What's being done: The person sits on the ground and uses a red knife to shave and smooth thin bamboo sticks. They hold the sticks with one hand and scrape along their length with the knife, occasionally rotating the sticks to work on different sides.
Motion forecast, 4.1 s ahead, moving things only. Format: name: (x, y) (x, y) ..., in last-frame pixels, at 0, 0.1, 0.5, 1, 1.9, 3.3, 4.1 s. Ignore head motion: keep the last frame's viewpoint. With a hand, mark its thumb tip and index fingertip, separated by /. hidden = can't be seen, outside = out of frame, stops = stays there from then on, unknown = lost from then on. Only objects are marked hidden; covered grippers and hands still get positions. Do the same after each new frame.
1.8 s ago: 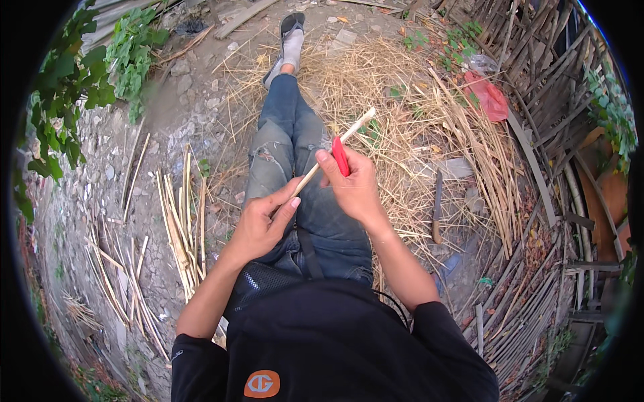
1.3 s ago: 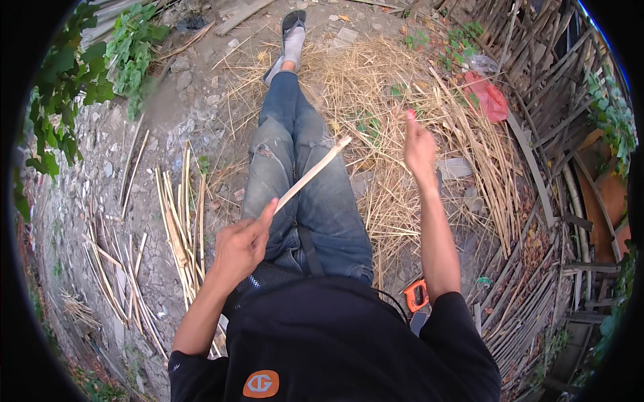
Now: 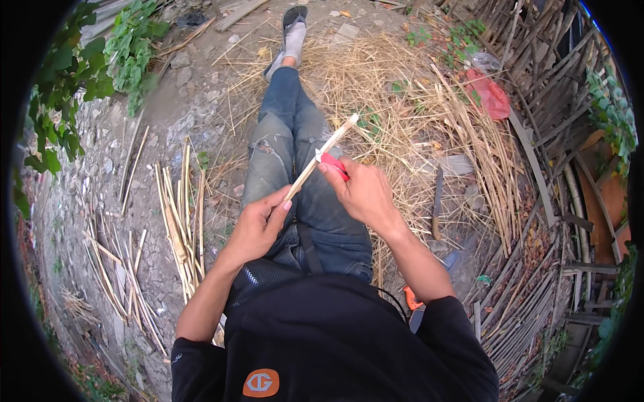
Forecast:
thin bamboo stick: (305, 176) (303, 175) (304, 162) (295, 181) (311, 186) (326, 142) (294, 213)
red utility knife: (335, 166) (331, 168) (313, 180) (330, 167) (366, 140) (317, 202) (463, 138)
left hand: (288, 204)/(296, 184) (287, 205)/(295, 186) (283, 199)/(290, 183) (276, 212)/(282, 197) (278, 218)/(289, 214) (274, 217)/(272, 201) (238, 256)/(241, 240)
right hand: (321, 168)/(342, 177) (317, 173)/(337, 180) (305, 181)/(329, 180) (316, 173)/(337, 176) (341, 136)/(336, 150) (307, 207)/(329, 205) (458, 125)/(450, 148)

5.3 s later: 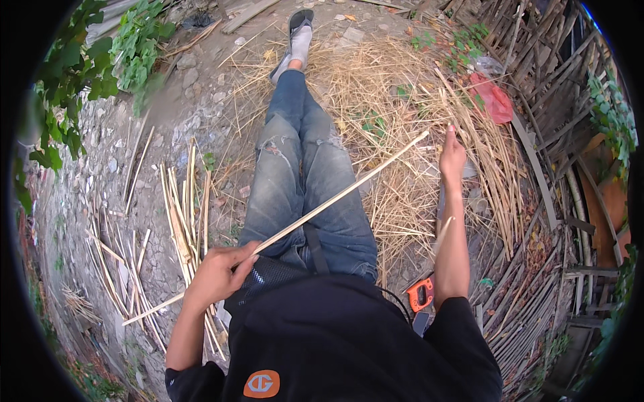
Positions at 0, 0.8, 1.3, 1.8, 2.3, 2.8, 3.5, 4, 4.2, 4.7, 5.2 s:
thin bamboo stick: (302, 221) (336, 171) (325, 180) (322, 190) (322, 179) (313, 190) (299, 188) (302, 190) (300, 196) (294, 210) (298, 205)
red utility knife: (451, 136) (381, 145) (360, 166) (409, 138) (343, 185) (342, 187) (369, 145) (343, 176) (340, 176) (383, 147) (337, 191)
left hand: (254, 254)/(257, 237) (295, 212)/(306, 215) (308, 202)/(312, 193) (298, 218)/(300, 203) (308, 204)/(311, 189) (305, 207)/(303, 193) (290, 206)/(281, 196) (295, 209)/(287, 197) (291, 213)/(286, 202) (287, 226)/(280, 218) (290, 222)/(283, 212)
right hand: (444, 124)/(436, 153) (361, 139)/(352, 157) (333, 162)/(331, 176) (391, 125)/(371, 141) (309, 191)/(311, 189) (330, 190)/(346, 202) (360, 142)/(372, 153) (332, 178)/(348, 198) (329, 180)/(349, 193) (371, 143)/(377, 156) (326, 188)/(347, 211)

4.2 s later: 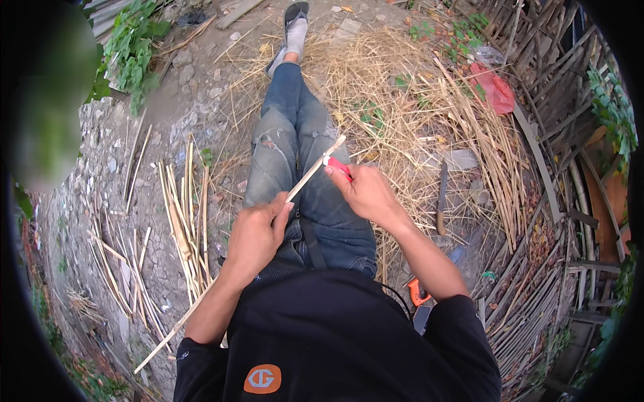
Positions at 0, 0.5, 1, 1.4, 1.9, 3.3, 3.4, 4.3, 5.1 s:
thin bamboo stick: (298, 188) (292, 203) (296, 197) (287, 205) (291, 200) (284, 205) (285, 204) (279, 197) (267, 210)
red utility knife: (340, 168) (385, 138) (337, 183) (343, 164) (358, 165) (357, 158) (334, 179) (320, 173) (397, 124)
left hand: (289, 206)/(283, 194) (284, 219)/(279, 211) (288, 215)/(281, 205) (282, 223)/(279, 211) (284, 219)/(280, 205) (275, 221)/(277, 219) (276, 219)/(278, 215) (270, 216)/(267, 205) (259, 229)/(256, 220)
right hand: (328, 172)/(350, 185) (372, 133)/(379, 147) (325, 180)/(347, 204) (337, 163)/(353, 181) (352, 169)/(363, 193) (345, 162)/(360, 182) (323, 184)/(344, 201) (310, 176)/(333, 194) (387, 122)/(392, 146)

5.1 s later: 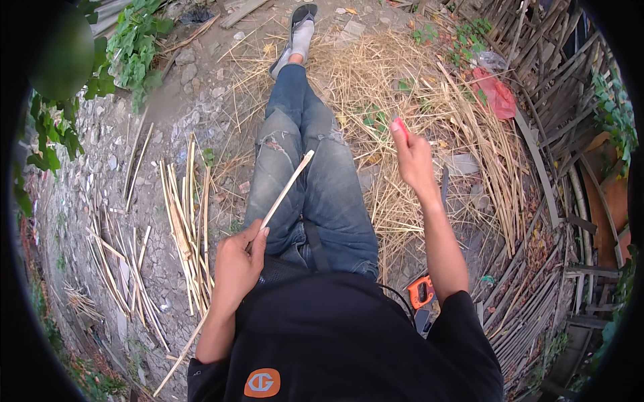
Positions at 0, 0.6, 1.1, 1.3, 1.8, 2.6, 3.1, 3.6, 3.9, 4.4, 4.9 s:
thin bamboo stick: (271, 213) (292, 214) (294, 214) (292, 211) (295, 218) stops
red utility knife: (401, 129) (327, 204) (335, 183) (332, 178) (323, 205) (338, 195) (335, 190) (341, 185) (367, 164) (343, 174) (349, 174)
left hand: (262, 232)/(259, 223) (284, 229)/(286, 224) (286, 230)/(286, 224) (285, 226)/(285, 219) (288, 233)/(288, 226) stops
right hand: (392, 127)/(395, 151) (320, 206)/(336, 218) (326, 186)/(345, 201) (324, 179)/(343, 188) (315, 207)/(337, 217) (328, 197)/(346, 212) (325, 192)/(342, 204) (332, 188)/(353, 199) (355, 169)/(368, 184) (321, 178)/(332, 186) (338, 174)/(340, 184)

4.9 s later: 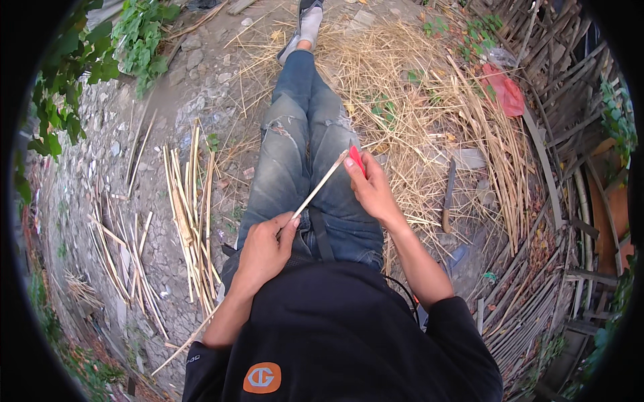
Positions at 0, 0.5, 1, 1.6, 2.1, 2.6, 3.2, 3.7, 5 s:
thin bamboo stick: (302, 207) (303, 207) (303, 211) (306, 205) (306, 208) (295, 198) (294, 177) (301, 171) (305, 146)
red utility knife: (357, 161) (347, 189) (345, 181) (336, 207) (350, 182) (348, 189) (348, 159) (342, 150) (356, 141)
left hand: (295, 221)/(296, 215) (295, 222)/(294, 214) (297, 225)/(294, 216) (300, 221)/(298, 213) (300, 223)/(297, 209) (288, 213)/(285, 201) (286, 196)/(282, 181) (292, 189)/(288, 176) (290, 167)/(295, 144)
right hand: (346, 161)/(348, 171) (341, 188)/(346, 195) (342, 176)/(349, 191) (332, 184)/(341, 211) (335, 179)/(343, 184) (328, 187)/(333, 182) (322, 157)/(327, 151) (335, 145)/(337, 144) (342, 119)/(337, 130)

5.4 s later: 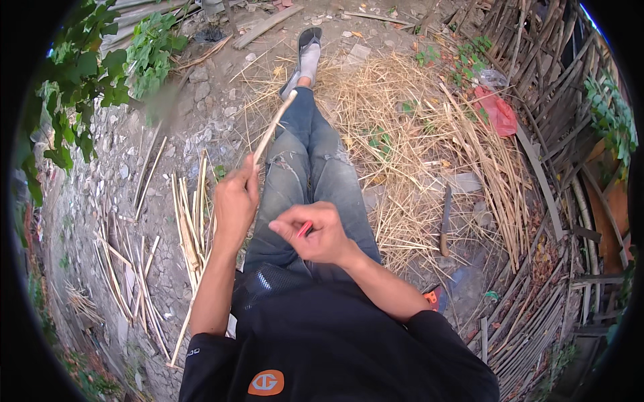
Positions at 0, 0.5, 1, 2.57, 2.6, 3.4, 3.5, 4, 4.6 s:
thin bamboo stick: (258, 155) (141, 74) (153, 148) (358, 178) (358, 178) (373, 159) (370, 161) (336, 174) (350, 168)
red utility knife: (305, 229) (288, 207) (244, 180) (345, 205) (344, 205) (336, 210) (334, 212) (461, 182) (325, 220)
left hand: (256, 169)/(251, 155) (93, 50)/(106, 40) (82, 213)/(93, 168) (334, 202)/(330, 205) (334, 202)/(330, 205) (323, 210)/(321, 211) (320, 210)/(317, 214) (257, 237)/(258, 240) (308, 215)/(303, 215)
right hand: (275, 227)/(283, 229) (260, 194)/(241, 195) (220, 128)/(191, 167) (346, 207)/(355, 214) (344, 207)/(354, 214) (333, 212)/(347, 216) (331, 213)/(345, 217) (460, 176)/(456, 192) (320, 221)/(331, 231)

